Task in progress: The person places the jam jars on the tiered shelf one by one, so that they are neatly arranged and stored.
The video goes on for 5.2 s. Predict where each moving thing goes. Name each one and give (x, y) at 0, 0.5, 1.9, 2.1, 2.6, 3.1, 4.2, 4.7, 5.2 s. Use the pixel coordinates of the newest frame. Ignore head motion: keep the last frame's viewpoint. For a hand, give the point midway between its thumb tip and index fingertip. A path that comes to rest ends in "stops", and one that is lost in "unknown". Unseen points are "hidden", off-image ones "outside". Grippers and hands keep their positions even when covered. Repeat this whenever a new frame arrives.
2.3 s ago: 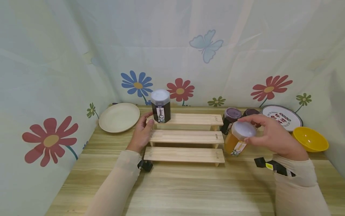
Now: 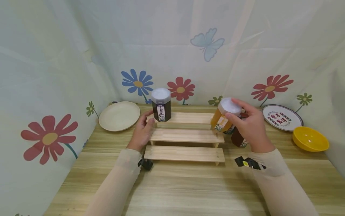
orange jam jar: (225, 115) (222, 112) (211, 107) stops
right hand: (224, 106) (220, 100) (208, 96) (208, 95) (206, 95) (206, 95) (235, 108) (242, 120) (249, 126)

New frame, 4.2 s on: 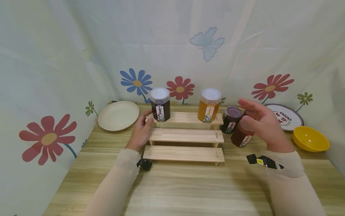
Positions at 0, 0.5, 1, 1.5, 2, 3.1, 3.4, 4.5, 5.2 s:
red jam jar: (243, 133) (243, 133) (243, 133) (243, 133) (244, 133) (242, 135) (242, 135) (238, 134) (226, 131)
right hand: (234, 108) (242, 120) (249, 126) (247, 130) (244, 129) (240, 130) (238, 130) (234, 126) (224, 123)

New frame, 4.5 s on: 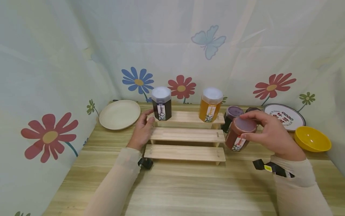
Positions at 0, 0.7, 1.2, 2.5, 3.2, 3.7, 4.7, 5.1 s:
red jam jar: (240, 134) (228, 130) (224, 129) (216, 128) (210, 130) (206, 129) (192, 127) (189, 126)
right hand: (235, 126) (225, 122) (222, 120) (213, 120) (206, 121) (201, 121) (188, 117) (185, 117)

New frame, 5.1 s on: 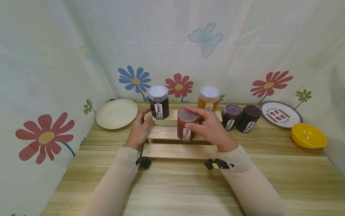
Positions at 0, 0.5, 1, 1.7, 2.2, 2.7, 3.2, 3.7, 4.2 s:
right hand: (182, 115) (180, 115) (178, 116) (187, 113) (226, 100) (227, 107) (226, 110) (226, 111) (225, 113)

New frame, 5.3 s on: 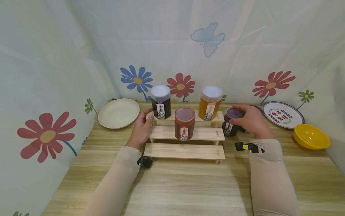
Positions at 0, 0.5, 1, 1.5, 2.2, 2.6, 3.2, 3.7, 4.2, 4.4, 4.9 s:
purple jam jar: (232, 122) (238, 124) (236, 137) (222, 143) (207, 145) (205, 145) (196, 146) (189, 148) (185, 150) (183, 150) (181, 149)
right hand: (225, 113) (231, 115) (229, 128) (213, 135) (206, 136) (206, 139) (195, 141) (189, 143) (184, 144) (182, 144) (180, 144)

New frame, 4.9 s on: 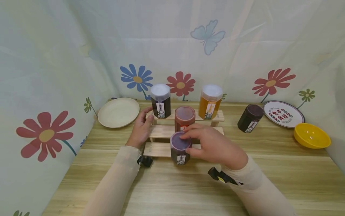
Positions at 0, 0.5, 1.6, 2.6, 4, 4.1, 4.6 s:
purple jam jar: (181, 148) (172, 146) (161, 142) stops
right hand: (180, 143) (171, 141) (161, 137) (211, 116) (246, 110) stops

